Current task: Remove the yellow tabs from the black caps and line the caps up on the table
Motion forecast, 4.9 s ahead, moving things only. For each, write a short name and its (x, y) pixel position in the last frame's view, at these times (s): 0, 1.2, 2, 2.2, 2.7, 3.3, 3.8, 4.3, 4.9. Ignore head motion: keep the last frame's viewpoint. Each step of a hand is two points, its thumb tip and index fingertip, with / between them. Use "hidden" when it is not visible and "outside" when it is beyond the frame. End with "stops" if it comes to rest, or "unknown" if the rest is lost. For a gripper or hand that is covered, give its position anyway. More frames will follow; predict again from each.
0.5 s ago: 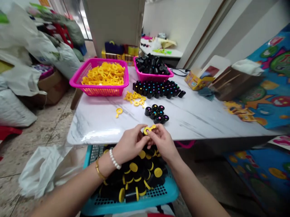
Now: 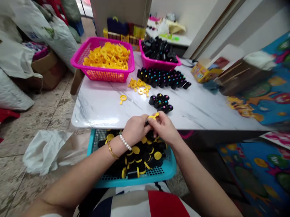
black cylindrical cap: (149, 122) (148, 142) hidden hidden hidden hidden hidden hidden hidden
yellow ring lid with tab: (153, 117) (151, 138) hidden hidden hidden hidden hidden hidden hidden
black cylindrical cap: (153, 100) (153, 100) (153, 100) (153, 100) (153, 100) (145, 117) (141, 119) (142, 117) (144, 119)
yellow ring lid with tab: (123, 98) (123, 98) (159, 124) (155, 114) (157, 127) (154, 123) (144, 117) stops
left hand: (151, 125)/(150, 122) (152, 146)/(148, 142) (155, 122)/(154, 126) (157, 113)/(158, 114) (157, 111)/(154, 109) (145, 122)/(146, 118) (144, 123)/(143, 121) (144, 122)/(142, 120) (147, 112)/(145, 119)
right hand: (149, 118)/(154, 120) (152, 134)/(151, 137) (163, 126)/(160, 117) (162, 124)/(157, 118) (160, 126)/(158, 116) (154, 119)/(150, 119) (144, 111)/(145, 115) (143, 112)/(146, 116) (150, 108)/(146, 114)

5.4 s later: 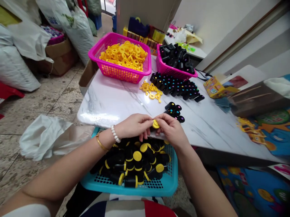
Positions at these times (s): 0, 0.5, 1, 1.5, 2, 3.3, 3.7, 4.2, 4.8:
black cylindrical cap: (153, 126) (148, 129) (148, 128) (147, 135) hidden hidden hidden hidden hidden
yellow ring lid with tab: (156, 124) (153, 128) (152, 125) (152, 132) hidden hidden hidden hidden hidden
black cylindrical cap: hidden hidden hidden hidden (167, 112) (167, 112) (167, 112) (155, 124) (151, 126)
yellow ring lid with tab: hidden hidden hidden hidden hidden (154, 120) (188, 137) (175, 133) (155, 125)
left hand: (155, 124)/(155, 128) (153, 130)/(151, 127) (151, 132)/(149, 128) (151, 141)/(148, 135) (142, 166)/(145, 147) (157, 122)/(155, 117) (178, 136)/(179, 124) (162, 128)/(161, 124) (154, 132)/(152, 126)
right hand: (156, 119)/(155, 121) (152, 122)/(154, 123) (156, 106)/(154, 107) (160, 113)/(158, 103) (181, 146)/(178, 142) (169, 151)/(166, 145) (186, 136)/(183, 134) (176, 133)/(172, 133) (156, 120)/(154, 120)

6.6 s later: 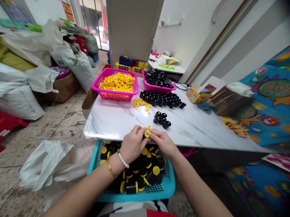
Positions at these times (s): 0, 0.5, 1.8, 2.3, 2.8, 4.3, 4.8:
black cylindrical cap: (156, 120) (156, 120) (156, 120) (156, 120) (157, 120) (143, 135) (143, 134)
yellow ring lid with tab: hidden hidden (141, 110) (143, 132) (161, 145) (145, 132) (145, 131)
left hand: (147, 138)/(149, 130) (143, 138)/(146, 135) (145, 123)/(145, 118) (138, 128)/(141, 130) (159, 123)/(157, 118) (147, 129)/(148, 137) (145, 132)/(148, 136)
right hand: (149, 134)/(144, 132) (146, 128)/(143, 128) (168, 156)/(165, 156) (147, 131)/(141, 126) (160, 145)/(160, 145) (143, 127)/(144, 130) (147, 128)/(144, 130)

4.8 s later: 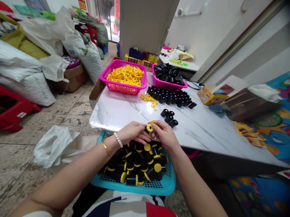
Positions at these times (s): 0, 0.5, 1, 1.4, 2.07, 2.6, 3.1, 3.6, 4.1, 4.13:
black cylindrical cap: (147, 130) (146, 130) (145, 130) (147, 132) (148, 132) (147, 130) (147, 131) (150, 136) (146, 132) (145, 132)
left hand: (151, 128)/(153, 133) (148, 135)/(152, 134) (148, 133)/(151, 136) (150, 128)/(151, 136) (150, 128)/(153, 132) (151, 134)/(151, 129) (150, 135)/(149, 130) (151, 127)/(150, 132) (148, 132)/(146, 126) (148, 133)/(145, 124)

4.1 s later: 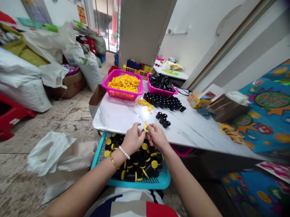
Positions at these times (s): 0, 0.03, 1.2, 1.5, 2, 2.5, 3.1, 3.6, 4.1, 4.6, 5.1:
black cylindrical cap: (144, 131) (143, 130) (143, 132) (136, 154) hidden hidden hidden hidden hidden hidden hidden
yellow ring lid with tab: (146, 128) (146, 128) (145, 131) (140, 149) hidden hidden hidden hidden hidden hidden hidden
black cylindrical cap: (159, 115) (159, 115) (159, 115) (159, 115) (159, 115) (159, 115) (159, 115) (144, 128) stops
yellow ring lid with tab: hidden hidden hidden hidden hidden (147, 116) (152, 123) (156, 130) (146, 126) stops
left hand: (145, 130)/(144, 126) (145, 132)/(143, 124) (146, 136)/(146, 131) (140, 157)/(141, 154) (147, 112)/(150, 110) (147, 122)/(148, 122) (160, 117)/(160, 111) (145, 131)/(145, 125) (147, 131)/(146, 127) (146, 130)/(144, 129) (147, 123)/(146, 128)
right hand: (147, 124)/(147, 128) (148, 124)/(147, 128) (146, 128)/(145, 127) (141, 152)/(137, 145) (150, 140)/(146, 137) (165, 140)/(161, 137) (149, 138)/(145, 133) (157, 128)/(154, 126) (146, 123)/(144, 123) (144, 123)/(143, 123) (146, 122)/(144, 125)

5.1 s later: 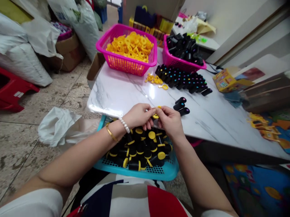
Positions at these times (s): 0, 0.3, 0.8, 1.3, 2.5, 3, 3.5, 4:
black cylindrical cap: (153, 116) (151, 118) (153, 119) (154, 132) hidden hidden hidden hidden
black cylindrical cap: (179, 107) (179, 107) (179, 107) (179, 107) (179, 107) (158, 115) (150, 116) (150, 116)
yellow ring lid with tab: hidden hidden hidden hidden (187, 131) (182, 130) (155, 114) (155, 115)
left hand: (158, 112)/(155, 119) (158, 124)/(156, 119) (157, 123)/(153, 120) (166, 136)/(161, 124) (176, 112)/(174, 105) (159, 119)/(160, 111) (154, 120)/(151, 117) (156, 120)/(149, 117)
right hand: (156, 111)/(153, 114) (158, 111)/(152, 111) (154, 116)/(152, 115) (160, 137)/(156, 133) (183, 129)/(181, 128) (184, 129)/(179, 127) (156, 109)/(156, 112) (156, 109)/(155, 111)

